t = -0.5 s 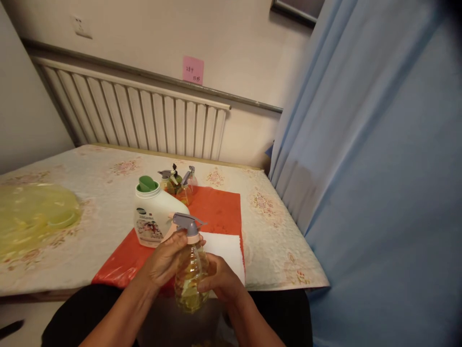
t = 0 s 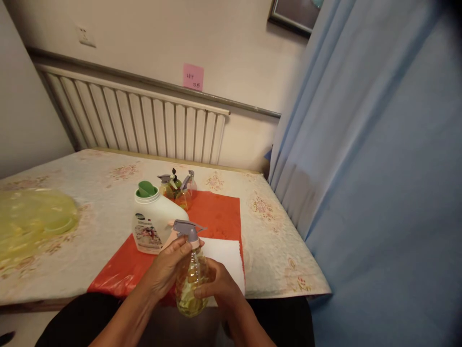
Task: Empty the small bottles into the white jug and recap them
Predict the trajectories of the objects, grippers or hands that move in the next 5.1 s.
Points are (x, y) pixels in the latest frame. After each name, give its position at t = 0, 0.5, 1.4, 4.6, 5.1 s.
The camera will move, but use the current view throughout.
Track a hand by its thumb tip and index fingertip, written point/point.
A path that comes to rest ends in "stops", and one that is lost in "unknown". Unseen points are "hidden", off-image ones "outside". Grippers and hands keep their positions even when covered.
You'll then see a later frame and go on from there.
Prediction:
yellow spray bottle with gray nozzle: (191, 276) (195, 270) (207, 261) (196, 203) (185, 209)
right hand: (194, 299)/(190, 265) (195, 294)/(194, 259) (206, 286)/(209, 252) (190, 211)/(195, 199) (181, 218)/(186, 204)

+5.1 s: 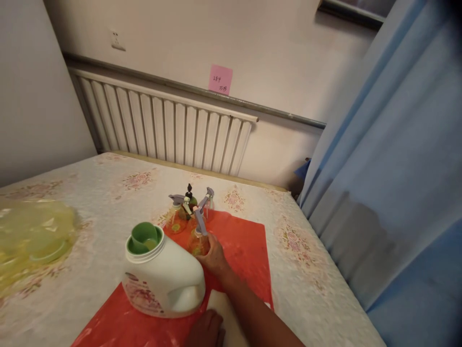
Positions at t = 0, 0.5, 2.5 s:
right hand: (193, 256)/(201, 234) (193, 257)/(204, 233) (272, 230)/(275, 229)

